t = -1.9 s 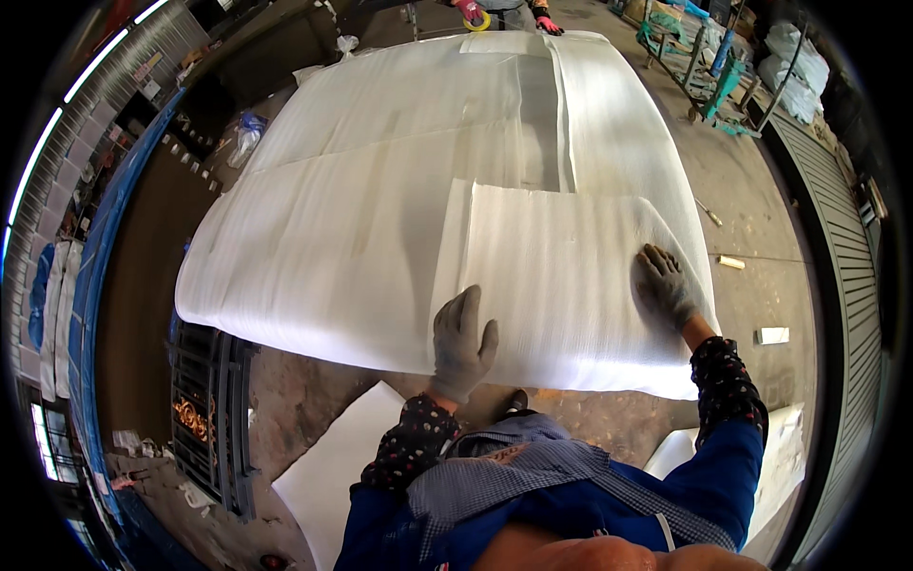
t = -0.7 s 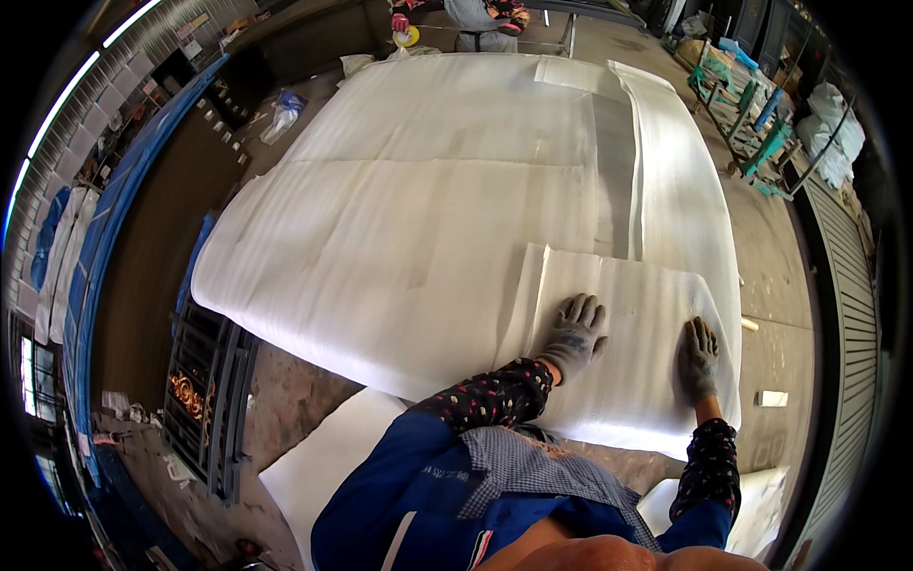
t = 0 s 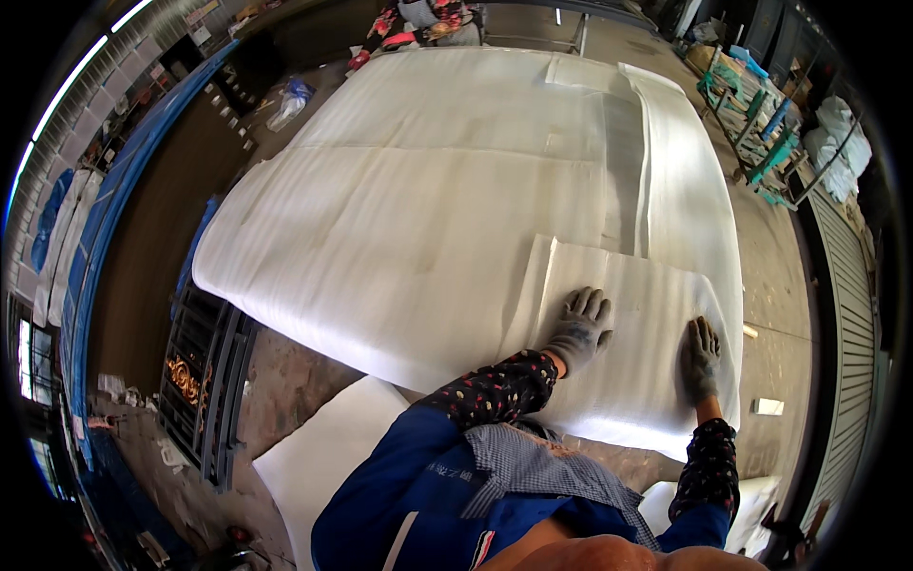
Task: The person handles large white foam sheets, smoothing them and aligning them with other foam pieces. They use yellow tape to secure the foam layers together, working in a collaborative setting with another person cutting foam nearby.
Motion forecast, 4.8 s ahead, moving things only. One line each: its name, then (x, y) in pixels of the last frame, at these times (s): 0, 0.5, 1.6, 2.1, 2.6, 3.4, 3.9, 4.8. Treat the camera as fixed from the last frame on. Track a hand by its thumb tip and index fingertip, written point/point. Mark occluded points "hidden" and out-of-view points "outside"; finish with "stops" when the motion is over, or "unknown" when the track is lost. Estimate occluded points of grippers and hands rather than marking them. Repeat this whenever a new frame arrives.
left hand: (607, 333)/(605, 302) (607, 332)/(603, 303) (607, 332)/(603, 301) (613, 360)/(622, 328) (667, 345)/(676, 315) (663, 342)/(672, 310) (384, 264)/(361, 239) (213, 250)/(184, 256)
right hand: (690, 348)/(695, 323) (689, 347)/(694, 322) (691, 343)/(694, 319) (688, 342)/(690, 319) (685, 339)/(691, 316) (689, 337)/(702, 313) (696, 336)/(705, 317) (717, 337)/(722, 323)

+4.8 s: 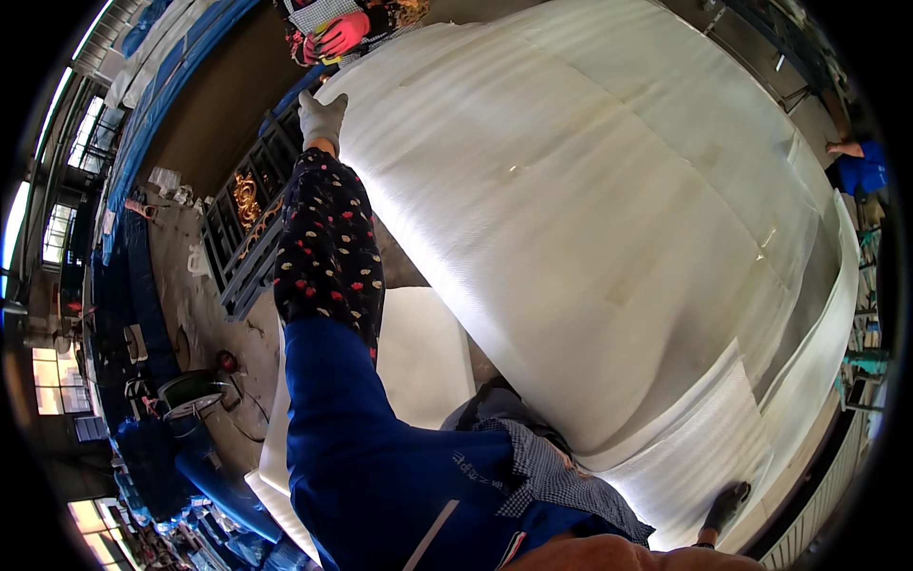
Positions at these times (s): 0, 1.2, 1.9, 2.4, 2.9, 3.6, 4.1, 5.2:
yellow tape roll: hidden (487, 517) (712, 531) (698, 537) (702, 539) (711, 547) (722, 534) (719, 559)
left hand: (346, 98)/(304, 91) (398, 249)/(382, 229) (745, 516)/(737, 522) (725, 530)/(717, 531) (722, 542)/(723, 537) (717, 545)/(729, 529) (717, 542)/(755, 526) (691, 550)/(722, 550)
right hand: (735, 489)/(746, 482) (734, 481)/(747, 474) (708, 484)/(724, 476) (734, 553)/(731, 525) (733, 542)/(736, 540) outside/(742, 569) outside outside/(746, 566)

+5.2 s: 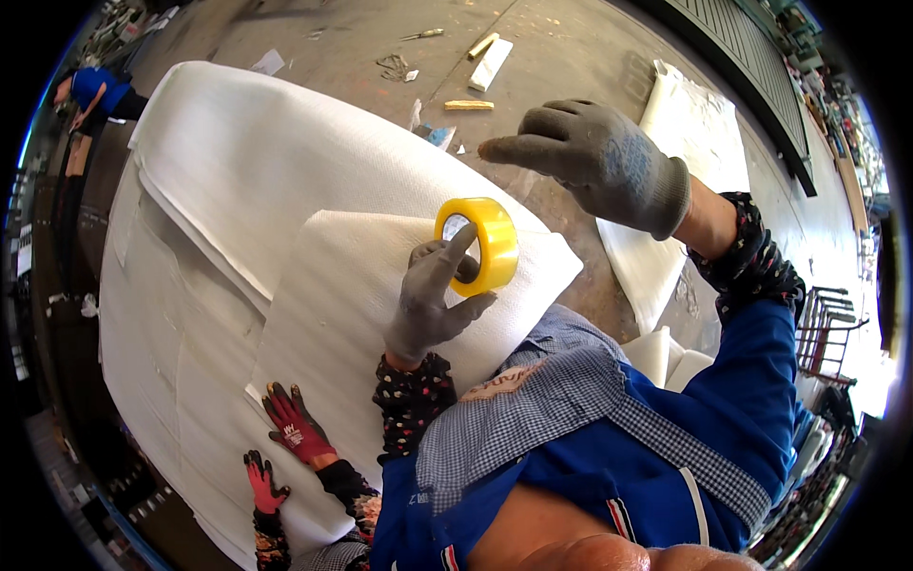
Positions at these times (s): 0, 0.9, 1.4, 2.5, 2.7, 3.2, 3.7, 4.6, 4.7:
yellow tape roll: (476, 246) (512, 131) (384, 212) (444, 284) (437, 280) (439, 277) (386, 333) (408, 430) (405, 447)
left hand: (482, 292)/(468, 229) (480, 244)/(437, 208) (490, 243)/(408, 201) (425, 286)/(429, 258) (409, 264)/(420, 247) (415, 254)/(430, 237) (408, 348)/(391, 300) (430, 434)/(386, 406) (424, 449)/(381, 423)
right hand: (535, 151)/(491, 142) (564, 23)/(545, 16) outside (516, 234)/(512, 229) (510, 240)/(509, 230) (545, 184)/(530, 157) (483, 267)/(465, 221) (456, 330)/(415, 283) (456, 329)/(416, 283)

